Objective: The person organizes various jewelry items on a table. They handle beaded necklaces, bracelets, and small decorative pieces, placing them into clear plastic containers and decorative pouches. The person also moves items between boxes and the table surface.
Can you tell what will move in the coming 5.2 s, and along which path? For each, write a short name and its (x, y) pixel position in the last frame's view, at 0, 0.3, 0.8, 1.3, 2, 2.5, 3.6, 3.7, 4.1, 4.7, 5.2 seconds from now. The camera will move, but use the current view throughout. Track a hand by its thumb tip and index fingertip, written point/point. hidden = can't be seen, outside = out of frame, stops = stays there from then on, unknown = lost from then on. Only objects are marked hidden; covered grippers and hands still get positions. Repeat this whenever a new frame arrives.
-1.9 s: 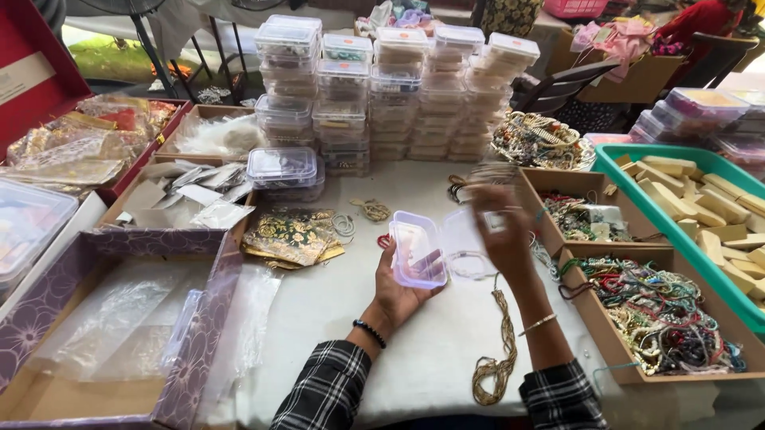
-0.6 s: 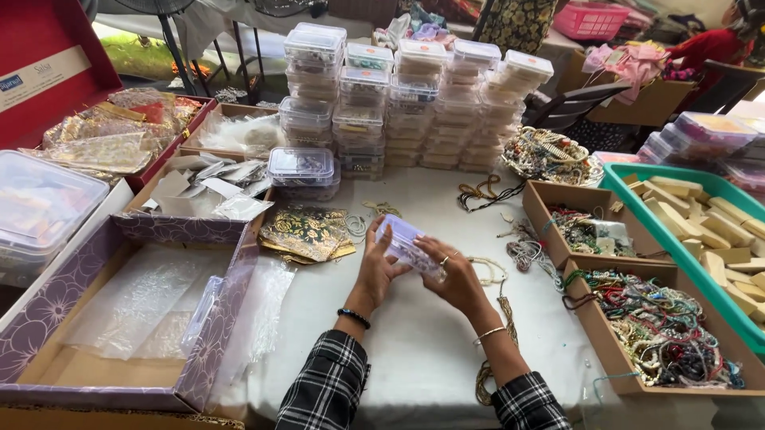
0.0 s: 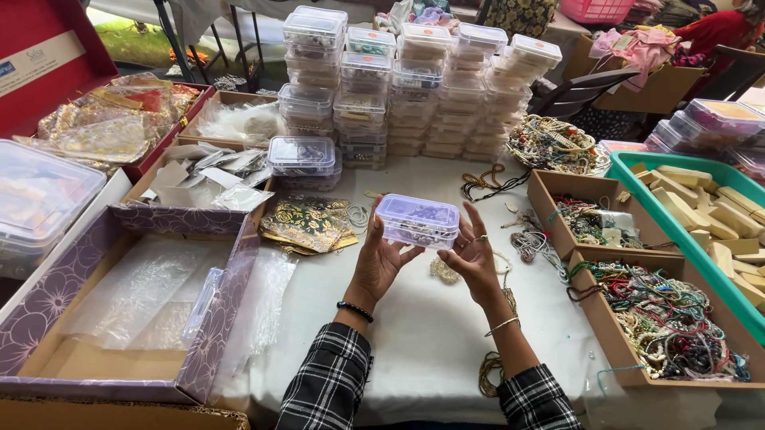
clear plastic box with lavender lid: (417, 221) (420, 221) (428, 221) (434, 222) (435, 221) (436, 223) (286, 131) (294, 134) (282, 141) (295, 134) (295, 134)
brown and white beaded necklace: (417, 227) (420, 228) (432, 228) (435, 227) (437, 223) (439, 223) hidden hidden hidden hidden hidden
left hand: (376, 219)/(380, 196) (373, 219)/(384, 196) (390, 226)/(395, 195) (412, 242)/(400, 204) (417, 242)/(402, 199) (423, 241)/(406, 200) (401, 250)/(406, 238) (397, 244)/(403, 236) (413, 246)/(421, 251) (440, 285)/(437, 258) (416, 259)/(412, 254)
right hand: (441, 254)/(466, 201) (444, 254)/(458, 216) (457, 246)/(467, 210) (463, 240)/(468, 209) (460, 242)/(470, 211) (463, 241)/(472, 211) (311, 171)/(325, 128) (322, 168)/(332, 130) (310, 169)/(316, 132) (449, 249)/(437, 238) (443, 285)/(437, 257)

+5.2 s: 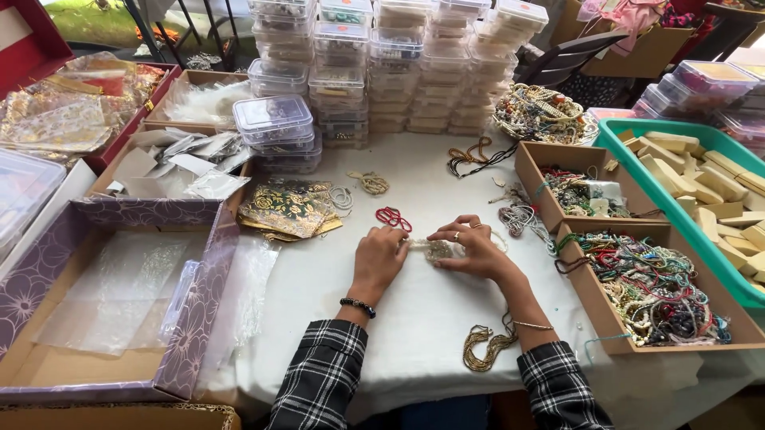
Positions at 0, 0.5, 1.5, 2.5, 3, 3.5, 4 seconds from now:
left hand: (408, 245)/(404, 239) (393, 239)/(390, 229) (403, 253)/(396, 223) (412, 253)/(408, 244) (295, 48)/(280, 9) unknown
right hand: (437, 270)/(430, 241) (434, 251)/(431, 246) (426, 260)/(441, 246) (443, 248)/(438, 237) (445, 235)/(441, 231) (448, 240)/(443, 233) (410, 278)/(408, 253)

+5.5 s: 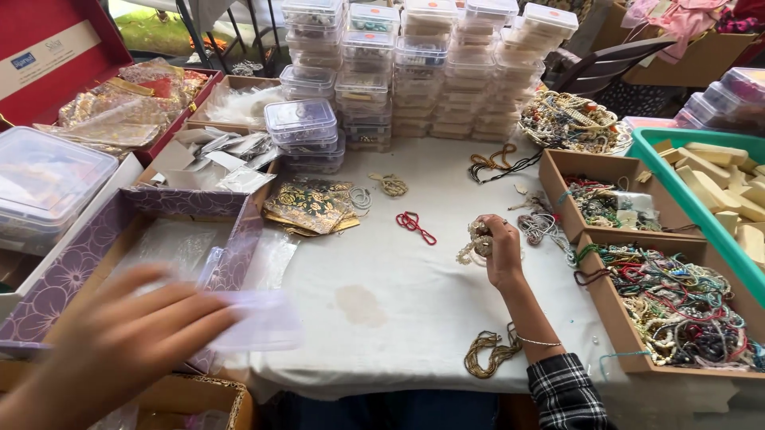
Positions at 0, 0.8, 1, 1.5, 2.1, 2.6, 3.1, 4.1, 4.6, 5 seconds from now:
cream pearl bead necklace: (478, 242) (486, 235) (475, 244) (465, 257) (459, 260) (482, 264) (485, 242) (498, 210) (467, 208) (477, 202)
small clear plastic box: (253, 320) (367, 282) (418, 250) (430, 241) (423, 242) (430, 245) (427, 256) (437, 276) stops
left hand: (211, 329)/(238, 310) (364, 328)/(388, 275) (403, 291)/(417, 234) (417, 267)/(420, 218) (412, 266)/(400, 214) (409, 261)/(406, 237) (389, 236)/(412, 251) (422, 287)/(418, 246) stops
right hand: (488, 218)/(479, 222) (498, 211)/(487, 213) (483, 215)/(471, 220) (459, 238)/(450, 225) (456, 242)/(448, 217) (478, 245)/(462, 230) (515, 210)/(511, 202) (532, 201)/(533, 184) (511, 188)/(510, 170) (517, 180)/(515, 163)

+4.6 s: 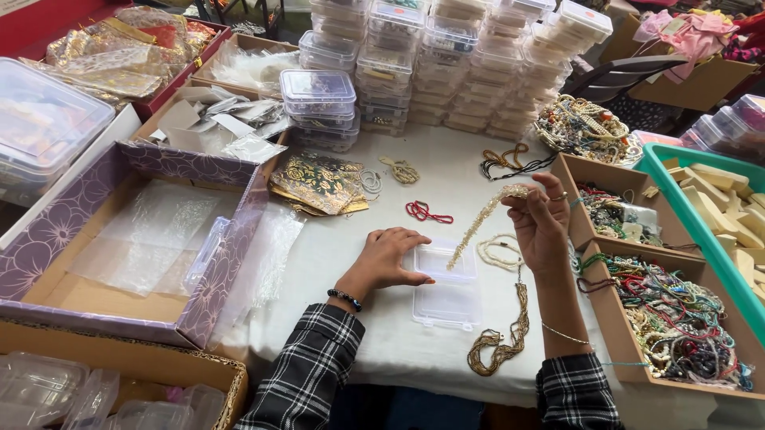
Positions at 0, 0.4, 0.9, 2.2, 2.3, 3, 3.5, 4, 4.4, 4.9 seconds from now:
cream pearl bead necklace: (490, 209) (501, 205) (436, 245) (441, 261) (441, 261) (443, 259) (441, 265) hidden hidden hidden
small clear plastic box: (447, 275) (446, 274) (446, 273) (446, 272) (445, 268) (443, 259) (442, 264) (446, 244) (480, 185) (480, 185)
red bead necklace: (427, 213) (427, 213) (427, 213) (427, 213) (427, 213) (427, 213) (427, 213) (427, 213) (425, 215) (412, 222)
left hand: (430, 285)/(428, 243) (431, 285)/(430, 240) (433, 285)/(424, 225) (409, 304)/(423, 224) (421, 307)/(420, 221) (432, 288)/(421, 238) (426, 290)/(418, 242) (433, 283)/(413, 222) (418, 253)/(406, 219) (416, 242)/(403, 211)
right hand: (537, 194)/(537, 175) (544, 186)/(543, 169) (468, 227)/(461, 217) (503, 262)/(466, 236) (493, 269)/(462, 237) (495, 267)/(458, 240) (483, 274)/(459, 247) (459, 268)/(454, 234) (451, 230)/(449, 215) (424, 214)/(425, 210)

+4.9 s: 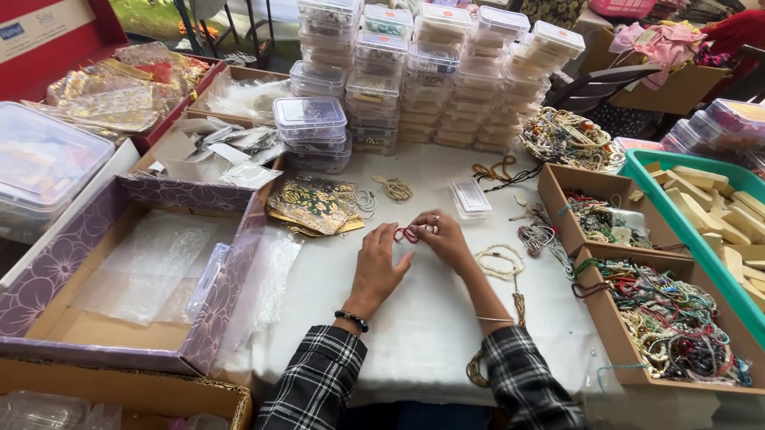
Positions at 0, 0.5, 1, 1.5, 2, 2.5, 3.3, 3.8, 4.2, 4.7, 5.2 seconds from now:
red bead necklace: (405, 234) (442, 227) (426, 236) (414, 211) (413, 237) (409, 235) (397, 250) (412, 244) stops
left hand: (410, 253)/(396, 223) (367, 223)/(372, 230) (395, 225)/(419, 239) (340, 209)/(374, 192) (353, 209)/(411, 218) (358, 211)/(411, 223) (395, 231)/(407, 243) (299, 87)/(300, 87) outside outside outside
right hand: (417, 225)/(418, 222) (483, 193)/(477, 191) (449, 207)/(446, 202) (463, 201)/(465, 193) (428, 223)/(424, 217) (416, 235)/(411, 225) (408, 251)/(401, 223) (427, 238)/(418, 219) (425, 238)/(421, 214) (421, 236)/(414, 219) (422, 235)/(416, 220)

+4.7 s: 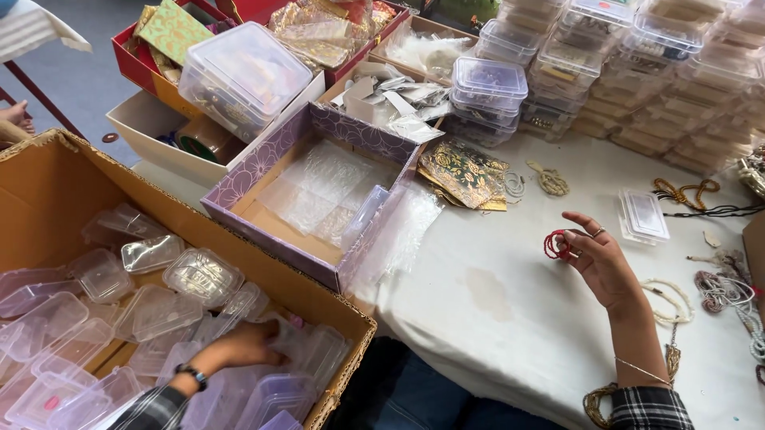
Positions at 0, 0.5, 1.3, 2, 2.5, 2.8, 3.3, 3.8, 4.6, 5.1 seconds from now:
red bead necklace: (557, 245) (559, 246) (588, 238) (594, 238) (600, 218) (574, 210) (584, 222) (562, 237) (530, 215) (547, 231)
clear lavender-tinted plastic box: hidden hidden (525, 195) (554, 220) (550, 230) (562, 243) (561, 244) (565, 251) (553, 205) (563, 225)
left hand: (281, 363)/(275, 333) (179, 328)/(161, 307) (522, 179)/(552, 154) (540, 208)/(538, 191) (548, 247)/(517, 191) (560, 256)/(532, 199) (558, 253)/(536, 201) (560, 259)/(541, 207) (504, 177)/(548, 201) (554, 211)/(549, 196)
right hand: (569, 236)/(564, 216) (570, 235)/(565, 217) (615, 229)/(600, 221) (612, 219)/(591, 231) (649, 219)/(612, 201) (658, 224)/(605, 191) (686, 221)/(615, 196) (626, 224)/(579, 214) (605, 231)/(609, 203) (592, 224)/(596, 212)

